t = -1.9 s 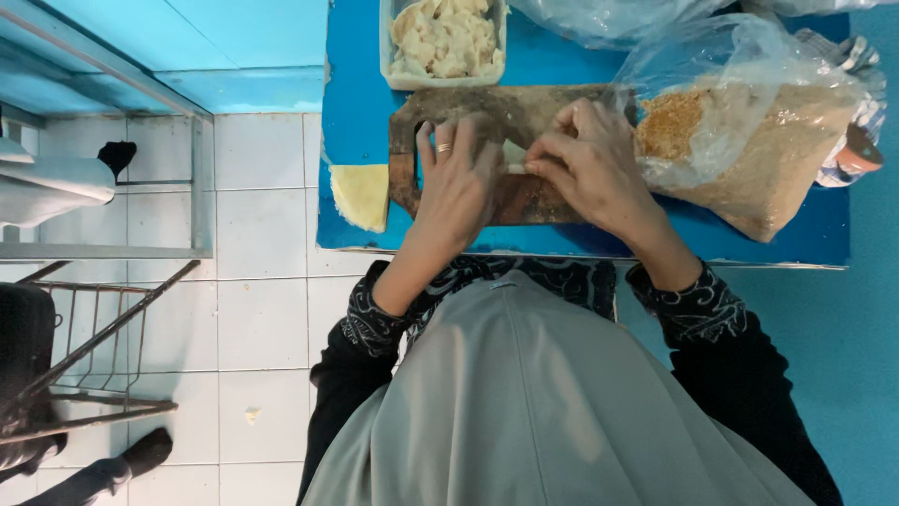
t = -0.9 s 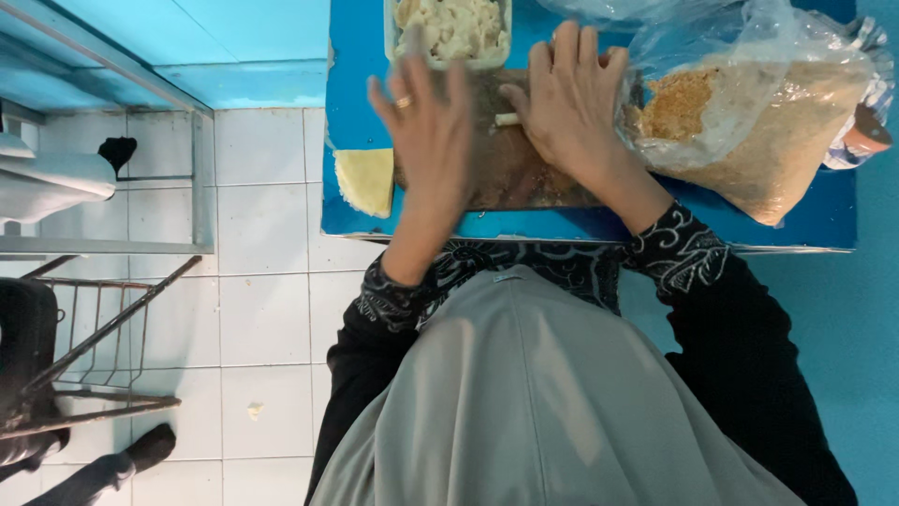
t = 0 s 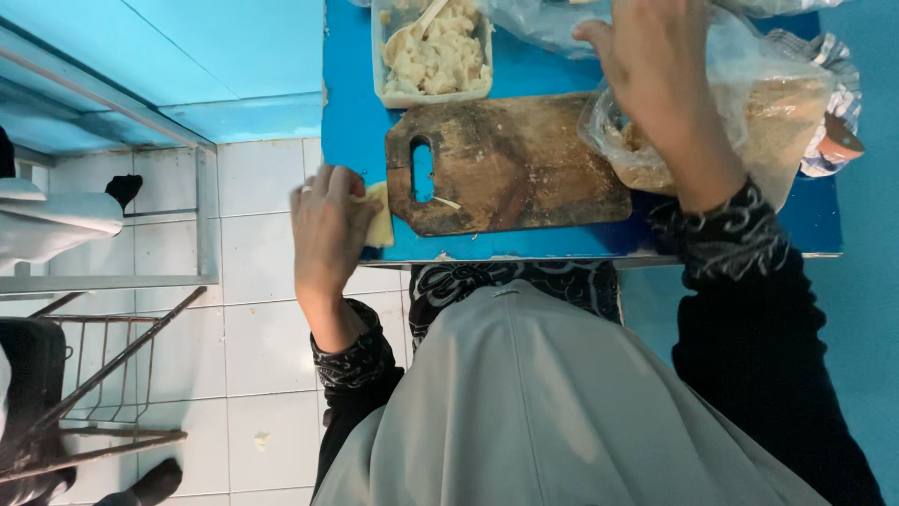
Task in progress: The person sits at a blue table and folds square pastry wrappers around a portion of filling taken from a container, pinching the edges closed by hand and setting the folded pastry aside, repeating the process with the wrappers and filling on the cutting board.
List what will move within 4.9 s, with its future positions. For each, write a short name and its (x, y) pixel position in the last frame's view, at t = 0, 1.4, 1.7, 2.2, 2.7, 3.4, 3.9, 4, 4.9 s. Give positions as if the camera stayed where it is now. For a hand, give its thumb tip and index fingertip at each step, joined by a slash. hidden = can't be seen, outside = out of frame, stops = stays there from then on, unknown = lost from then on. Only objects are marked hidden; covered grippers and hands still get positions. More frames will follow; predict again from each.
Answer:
stack of yellow pastry wrappers: (375, 215) (515, 167) (481, 167) (484, 175) (430, 193) (480, 191) (411, 194) (422, 197) (484, 200)
thin pale pastry wrapper: hidden hidden hidden hidden (540, 117) (489, 141) stops
thin pale pastry wrapper: hidden hidden hidden hidden hidden hidden (513, 148) (496, 159) (502, 155)
left hand: (377, 207)/(360, 190) (482, 192)/(460, 144) (465, 178)/(464, 149) (485, 192)/(471, 159) (419, 198)/(403, 171) (473, 206)/(469, 186) (393, 196)/(380, 179) (401, 197)/(388, 179) (472, 209)/(466, 186)

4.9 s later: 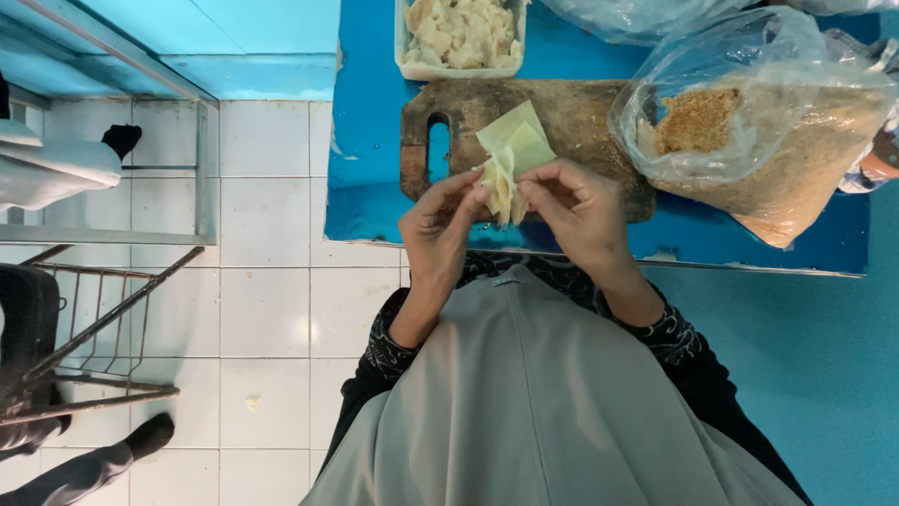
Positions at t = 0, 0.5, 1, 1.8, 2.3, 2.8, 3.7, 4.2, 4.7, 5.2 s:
stack of yellow pastry wrappers: (497, 187) (495, 190) (400, 187) stops
thin pale pastry wrapper: (518, 194) (524, 189) (532, 158) (523, 172) stops
left hand: (483, 194)/(479, 170) (484, 193)/(474, 166) (370, 185)/(369, 167) (496, 200)/(503, 182) (501, 204)/(511, 179) (503, 208)/(519, 178) (512, 207)/(525, 176) (510, 210)/(521, 179) (509, 211)/(519, 180) (492, 205)/(496, 178)
right hand: (523, 186)/(521, 177) (530, 194)/(537, 182) (535, 195)/(529, 177) (548, 194)/(550, 179) (541, 181)/(560, 180) (559, 73)/(520, 46) (581, 151)/(520, 139) (566, 147)/(517, 116) (600, 195)/(543, 174) (670, 146)/(654, 98)

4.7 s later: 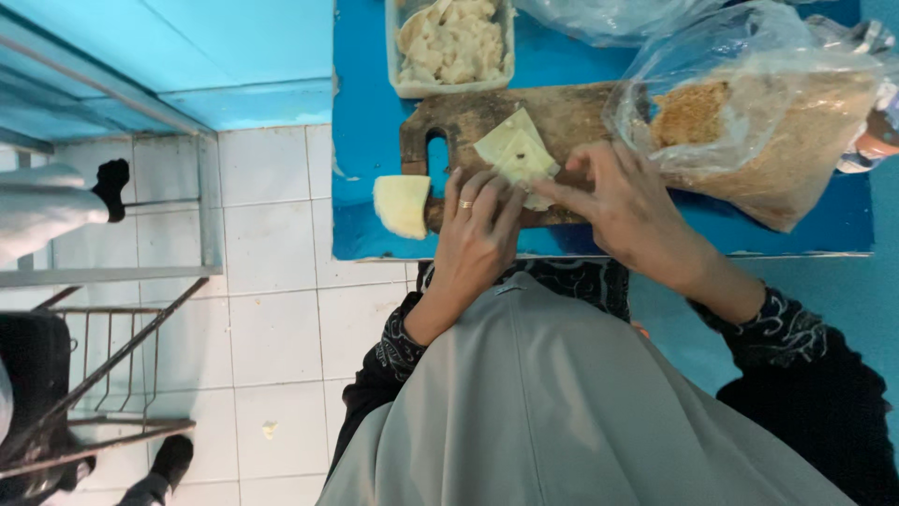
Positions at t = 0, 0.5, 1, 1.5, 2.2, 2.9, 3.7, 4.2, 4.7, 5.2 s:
left hand: (513, 218)/(520, 187) (495, 214)/(497, 186) (493, 195)/(481, 184) (493, 195)/(488, 190) (481, 193)/(478, 183) (470, 207)/(486, 182) (482, 198)/(485, 181) (480, 195)/(478, 171) (489, 191)/(485, 181) (488, 203)/(482, 190)
right hand: (603, 195)/(545, 179) (668, 141)/(648, 96) (644, 139)/(647, 114) (542, 203)/(525, 174) (566, 206)/(552, 183) (556, 196)/(552, 177) stops

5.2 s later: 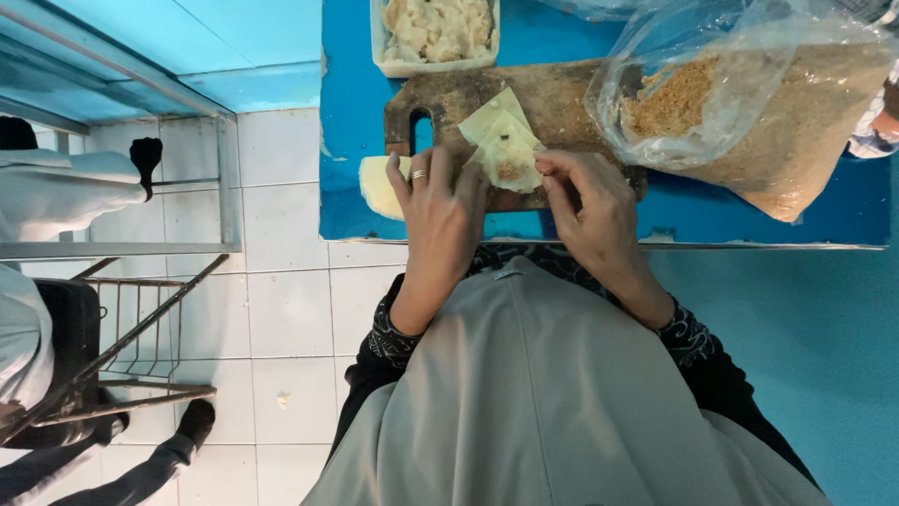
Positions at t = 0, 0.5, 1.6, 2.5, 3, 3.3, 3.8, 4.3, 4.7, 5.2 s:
left hand: (481, 184)/(475, 170) (482, 182)/(487, 159) (493, 182)/(492, 167) (495, 198)/(516, 157) (510, 182)/(514, 148) (505, 193)/(506, 170) (502, 185)/(503, 172) (507, 165)/(497, 156) (504, 163)/(499, 158) (504, 154)/(496, 142)
right hand: (546, 177)/(542, 157) (546, 176)/(544, 155) (540, 172)/(545, 142) (547, 172)/(556, 138) (546, 170)/(558, 136) (540, 168)/(540, 142) (529, 189)/(532, 171) (522, 165)/(541, 152) (530, 173)/(536, 154) (526, 150)/(534, 141)

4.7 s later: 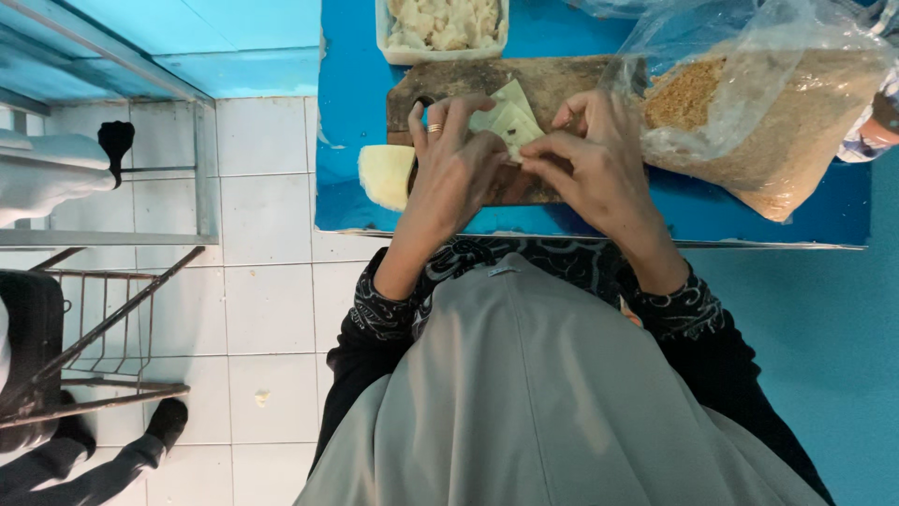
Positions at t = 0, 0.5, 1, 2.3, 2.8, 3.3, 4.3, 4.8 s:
thin pale pastry wrapper: (514, 153) (515, 147) (516, 142) (512, 111) (543, 80) (578, 46) hidden hidden
left hand: (503, 158)/(497, 154) (503, 149)/(496, 137) (505, 141)/(495, 131) (502, 151)/(490, 115) (506, 153)/(499, 132) (505, 155)/(502, 138) (516, 156)/(513, 140) (532, 186)/(520, 138)
right hand: (528, 170)/(535, 150) (525, 147)/(533, 137) (528, 145)/(536, 139) (521, 101)/(545, 91) unknown

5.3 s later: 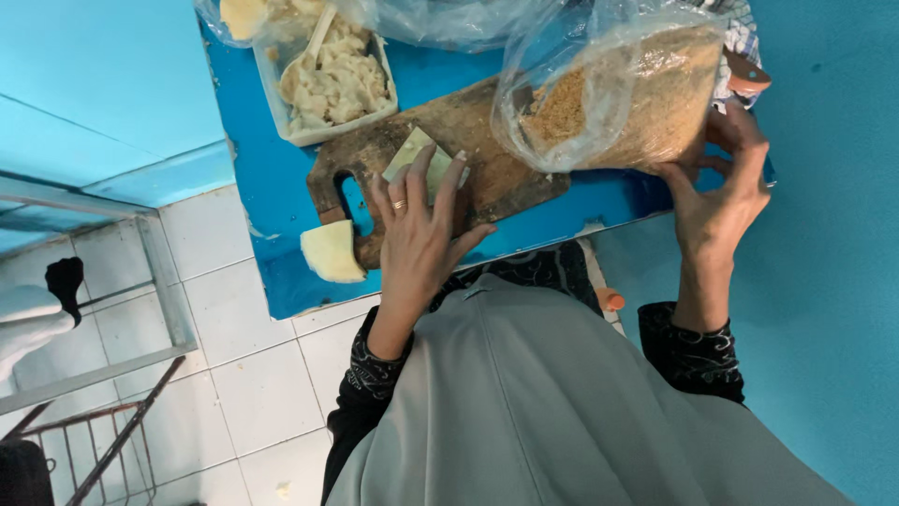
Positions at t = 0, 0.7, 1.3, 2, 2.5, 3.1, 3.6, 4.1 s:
clear plastic bag of brown filling: (615, 93) (641, 86) stops
left hand: (494, 231)/(459, 157) (411, 209)/(393, 199) (434, 191)/(426, 192) (443, 189)/(438, 178) (447, 179)/(436, 155) (443, 197)/(434, 193) (439, 179)/(430, 174) (438, 168)/(425, 162)
right hand: (651, 165)/(727, 117) (577, 126)/(550, 86) (523, 125)/(531, 111) (485, 165)/(488, 150) (478, 160)/(483, 146) (466, 171)/(468, 163) (467, 175)/(466, 160) (454, 160)/(458, 147)

